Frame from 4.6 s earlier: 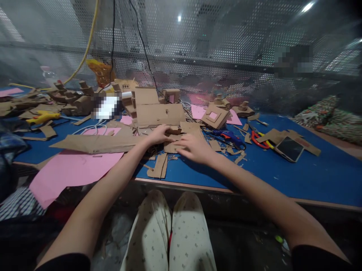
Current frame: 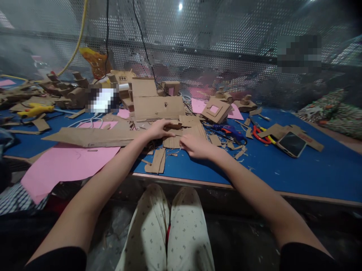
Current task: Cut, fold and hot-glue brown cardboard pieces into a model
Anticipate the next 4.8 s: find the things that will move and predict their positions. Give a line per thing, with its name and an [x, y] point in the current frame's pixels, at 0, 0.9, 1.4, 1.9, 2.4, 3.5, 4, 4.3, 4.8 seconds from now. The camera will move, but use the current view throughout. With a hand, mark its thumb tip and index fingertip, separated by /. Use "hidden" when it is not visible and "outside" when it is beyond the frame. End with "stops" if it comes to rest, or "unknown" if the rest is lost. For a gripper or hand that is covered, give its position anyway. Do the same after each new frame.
blue hot glue gun: [230, 132] [230, 132] [230, 132] [230, 132] [230, 132] [227, 131] [232, 124] [232, 109] [187, 121]
narrow cardboard strip: hidden hidden [175, 132] [172, 127] [173, 128] [168, 111] [167, 111] [166, 112] [162, 111]
right hand: [183, 148]/[182, 150] [191, 126]/[188, 119] [191, 133]/[189, 131] [188, 136]/[187, 134] [187, 130]/[182, 129] [220, 130]/[233, 129] [229, 124]/[238, 128] [227, 114]/[233, 118] [190, 129]/[195, 116]

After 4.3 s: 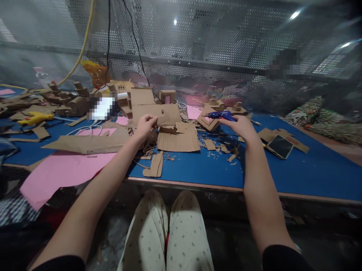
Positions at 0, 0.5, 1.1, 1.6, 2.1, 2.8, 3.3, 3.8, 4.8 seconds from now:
blue hot glue gun: [223, 116] [182, 127] [174, 131] [174, 132] [174, 132] [176, 132] [176, 132] [179, 131] [182, 131]
left hand: [157, 118]/[156, 121] [154, 125]/[158, 122] unknown
right hand: [219, 120]/[226, 123] [185, 134]/[190, 122] [177, 139]/[181, 128] [180, 138]/[181, 128] [179, 137]/[181, 128] [182, 136]/[183, 128] [182, 136]/[183, 129] [185, 136]/[185, 128] [188, 137]/[189, 125]

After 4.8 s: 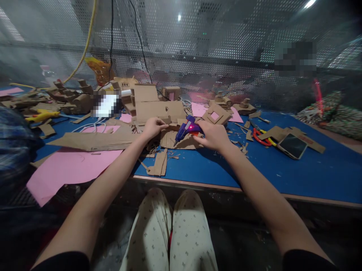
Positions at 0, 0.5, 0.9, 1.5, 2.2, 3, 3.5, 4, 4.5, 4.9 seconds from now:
blue hot glue gun: [187, 129] [185, 129] [187, 129] [190, 129] [214, 124] [223, 139] stops
narrow cardboard strip: [166, 120] [166, 120] [166, 121] [166, 121] [170, 127] [177, 136] [175, 141] [173, 143] stops
right hand: [193, 135]/[194, 122] [192, 134]/[192, 124] [193, 134]/[192, 125] [197, 133]/[194, 122] [211, 128]/[220, 127] [186, 136]/[185, 133] [181, 139]/[181, 141] [180, 141]/[181, 143] stops

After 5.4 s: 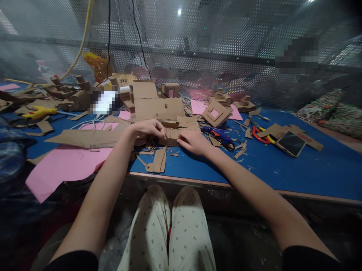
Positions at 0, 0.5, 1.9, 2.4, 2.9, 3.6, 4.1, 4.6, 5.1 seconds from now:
large corrugated cardboard panel: [175, 134] [175, 134] [175, 134] [175, 134] [175, 134] [179, 134] [176, 116] [185, 118] [183, 123]
left hand: [165, 139]/[163, 139] [164, 141]/[163, 140] [173, 143]/[172, 142] [172, 143]/[172, 143] [173, 131]/[173, 133] [165, 131]/[165, 120] [156, 121]/[155, 109] [168, 136]/[175, 121] [172, 137]/[176, 127]
right hand: [178, 141]/[179, 142] [178, 142]/[179, 142] [179, 142]/[179, 143] [183, 143]/[181, 142] [183, 142]/[181, 143] [197, 130]/[192, 128] [203, 114]/[203, 107] unknown

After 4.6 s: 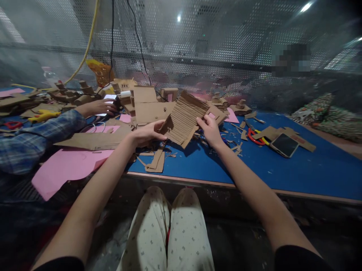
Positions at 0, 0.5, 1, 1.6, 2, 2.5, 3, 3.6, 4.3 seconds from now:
large corrugated cardboard panel: [182, 121] [181, 126] [176, 117] [169, 110] [169, 123] [168, 122] [164, 121] stops
small corrugated cardboard piece: hidden [194, 136] [194, 127] [205, 118] [211, 113] [212, 113] [201, 121] [197, 125] [203, 120]
left hand: [167, 138]/[173, 124] [171, 139]/[175, 129] [170, 136]/[171, 126] [167, 129]/[167, 120] [167, 129]/[163, 118] [165, 128]/[158, 114] [190, 120]/[192, 119] [194, 130]/[190, 131] [191, 135]/[189, 123]

